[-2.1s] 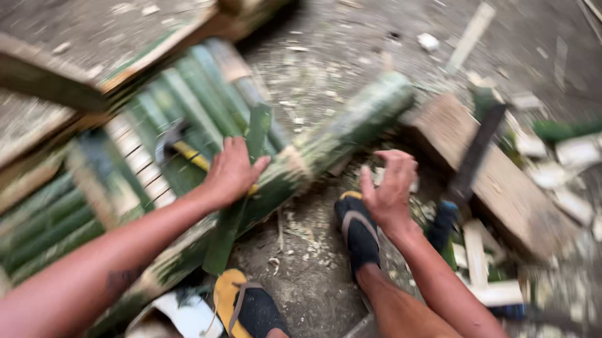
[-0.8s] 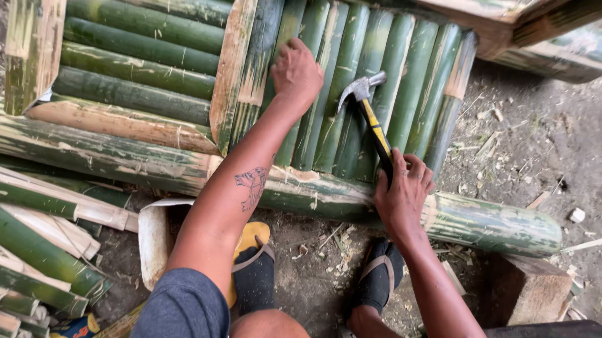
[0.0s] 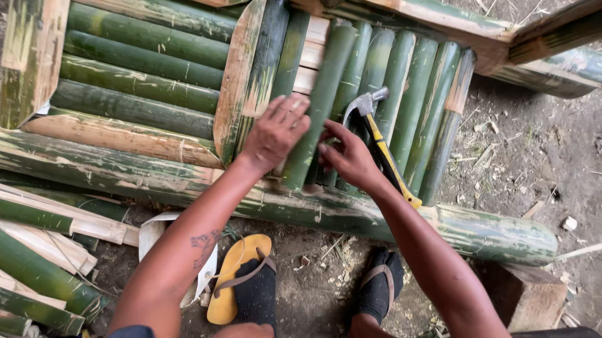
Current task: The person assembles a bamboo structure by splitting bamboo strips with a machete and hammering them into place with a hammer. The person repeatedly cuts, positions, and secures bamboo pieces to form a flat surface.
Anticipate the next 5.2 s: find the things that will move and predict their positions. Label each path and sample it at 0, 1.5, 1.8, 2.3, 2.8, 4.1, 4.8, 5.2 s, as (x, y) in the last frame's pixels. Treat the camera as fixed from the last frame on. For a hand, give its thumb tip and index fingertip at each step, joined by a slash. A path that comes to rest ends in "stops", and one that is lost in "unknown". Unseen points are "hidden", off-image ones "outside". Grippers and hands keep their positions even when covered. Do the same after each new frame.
claw hammer with yellow and black handle: (382, 146) (250, 141) (187, 183) (231, 196) (374, 115) (357, 71) (355, 55) (376, 43)
short green bamboo slat: (319, 105) (259, 93) (259, 93) (259, 93) (259, 93) (298, 111) (284, 96) (297, 93)
left hand: (302, 124)/(306, 114) (207, 180)/(214, 181) (210, 179)/(209, 181) (214, 194)/(210, 185) (320, 49)/(323, 39) (320, 39)/(323, 36) (320, 60)/(320, 27) (319, 60)/(315, 30)
right hand: (319, 150)/(318, 125) (270, 166)/(268, 171) (212, 199)/(220, 196) (256, 215)/(257, 206) (371, 139)/(365, 142) (359, 100)/(369, 104) (360, 80)/(365, 90) (375, 71)/(369, 89)

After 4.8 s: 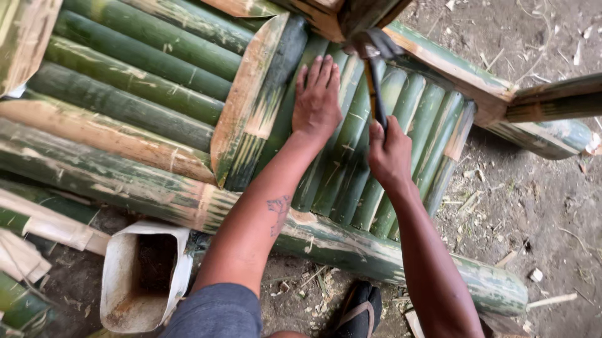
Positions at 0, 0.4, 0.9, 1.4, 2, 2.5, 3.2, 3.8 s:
claw hammer with yellow and black handle: (376, 94) (395, 85) (391, 87) (383, 100) (382, 93) (371, 93) (218, 212) (214, 220)
short green bamboo slat: (311, 127) (321, 124) (321, 125) (319, 132) (318, 125) (315, 129) (296, 128) (296, 128)
left hand: (333, 90)/(337, 60) (331, 90)/(331, 62) (333, 90)/(333, 62) (331, 88)/(332, 59) (332, 86)/(331, 58) (331, 89)/(330, 59) (194, 215)/(197, 209) (171, 220)/(175, 216)
right hand: (376, 116)/(378, 125) (390, 109)/(381, 124) (393, 115)/(394, 131) (389, 113)/(396, 112) (390, 106)/(397, 108) (381, 115)/(389, 122) (237, 239)/(251, 244) (231, 248)/(244, 252)

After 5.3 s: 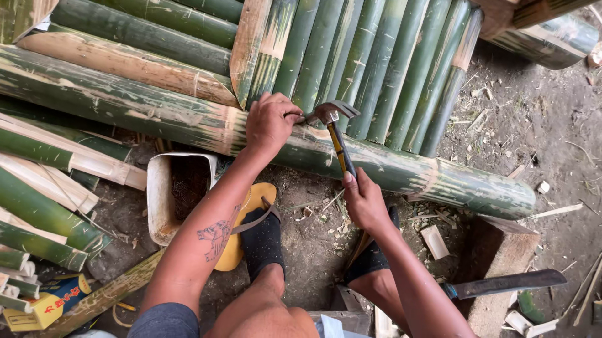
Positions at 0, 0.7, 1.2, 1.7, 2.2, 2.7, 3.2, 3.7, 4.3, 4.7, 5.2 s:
claw hammer with yellow and black handle: (339, 147) (347, 129) (334, 124) (347, 114) (362, 120) (344, 142) (357, 123) (334, 146) (302, 83) (171, 81) (171, 81)
short green bamboo slat: (320, 47) (320, 47) (320, 47) (320, 47) (319, 71) (323, 68) stops
wide green bamboo strip with pale inside: (38, 208) (38, 208) (38, 208) (38, 208) (38, 208) (38, 208) (38, 208) (38, 208) (38, 208) (38, 208) outside
left hand: (298, 118)/(299, 117) (301, 118)/(296, 120) (302, 122)/(293, 118) (299, 118)/(295, 118) (313, 104)/(298, 44) (319, 100)/(305, 39) (318, 98)/(302, 38) (315, 97)/(301, 39) (241, 91)/(241, 78) (98, 167)/(81, 158) (88, 190)/(41, 195)
right hand: (345, 171)/(349, 186) (354, 160)/(356, 174) (351, 157)/(351, 127) (363, 143)/(360, 114) (369, 157)/(374, 124) (363, 167)/(359, 145) (368, 157)/(373, 126) (352, 176)/(346, 151) (313, 125)/(309, 77) (144, 165)/(128, 151) (109, 244)/(105, 233)

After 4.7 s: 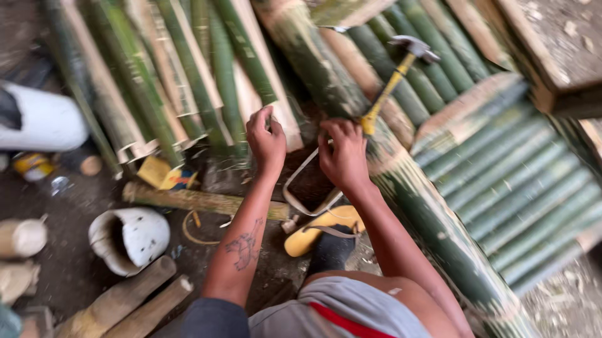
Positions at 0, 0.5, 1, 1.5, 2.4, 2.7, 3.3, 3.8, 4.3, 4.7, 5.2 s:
long pale and green bamboo strip: (172, 66) (172, 66) (188, 83) (341, 175) (445, 255) (388, 201) (409, 186) (428, 201) outside outside outside
wide green bamboo strip with pale inside: (224, 75) (185, 64) (187, 61) (187, 61) (187, 61) (187, 61) (187, 61) hidden hidden hidden hidden
left hand: (273, 121)/(269, 109) (233, 129)/(206, 110) (212, 108)/(215, 110) (284, 203)/(287, 193) (405, 236)/(400, 224) (413, 206)/(402, 194) (434, 192)/(446, 158) (446, 213)/(444, 183) outside outside outside
right hand: (324, 142)/(325, 127) (255, 174)/(253, 166) (256, 184)/(256, 174) (398, 190)/(383, 156) (430, 273)/(446, 261) (419, 266)/(421, 242) (403, 305)/(395, 292) outside outside outside outside

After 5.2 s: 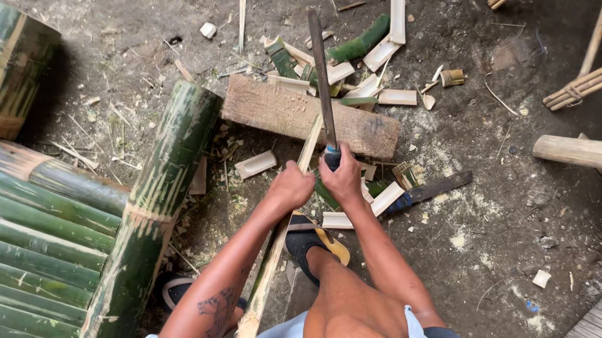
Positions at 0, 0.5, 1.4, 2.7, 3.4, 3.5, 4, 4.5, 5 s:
long pale and green bamboo strip: (282, 221) (279, 225) (275, 233) (287, 211) (281, 210) (280, 216) (280, 212) (285, 210) (286, 210)
machete with black handle and blue band: (325, 103) (345, 107) (335, 113) (328, 123) (326, 112) (341, 109) (350, 103) (369, 111) (358, 109)
left hand: (308, 173)/(291, 171) (312, 170)/(292, 169) (310, 178)/(288, 170) (301, 187)/(290, 176) (300, 185)/(287, 175) (298, 188)/(287, 177) (299, 188)/(288, 177) (299, 191)/(290, 181) (301, 195)/(291, 182)
right hand: (320, 156)/(330, 145) (322, 167)/(337, 156) (330, 174)/(342, 162) (318, 165)/(323, 157) (324, 162)/(330, 157) (331, 166)/(338, 162) (328, 165)/(335, 159) (335, 171)/(341, 167) (332, 169)/(339, 165)

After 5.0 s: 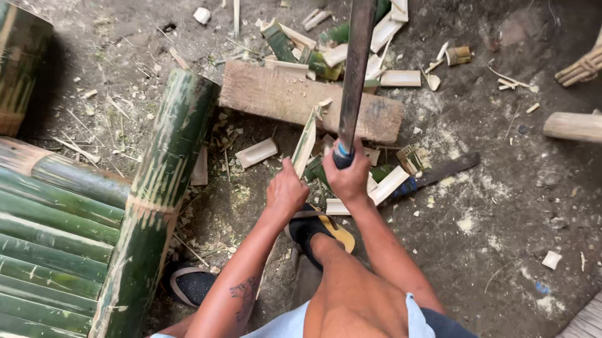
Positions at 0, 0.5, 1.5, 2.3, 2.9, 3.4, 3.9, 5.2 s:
long pale and green bamboo strip: (284, 199) (284, 203) (234, 186) (226, 174) (218, 163) (212, 164) (205, 165) (85, 289)
machete with black handle and blue band: (353, 94) (330, 100) (313, 119) (301, 134) (315, 119) (322, 125) (317, 118) (77, 280)
left hand: (299, 184)/(289, 172) (296, 183)/(288, 172) (265, 164)/(261, 159) (254, 153)/(256, 147) (250, 151)/(249, 145) (247, 152)/(246, 145) (243, 149)/(242, 141) (56, 274)/(24, 290)
right hand: (328, 157)/(335, 152) (323, 154)/(329, 148) (322, 162)/(326, 163) (319, 162)/(324, 159) (329, 153)/(335, 160) (335, 155)/(339, 169) (327, 145)/(329, 153) (130, 293)/(94, 274)

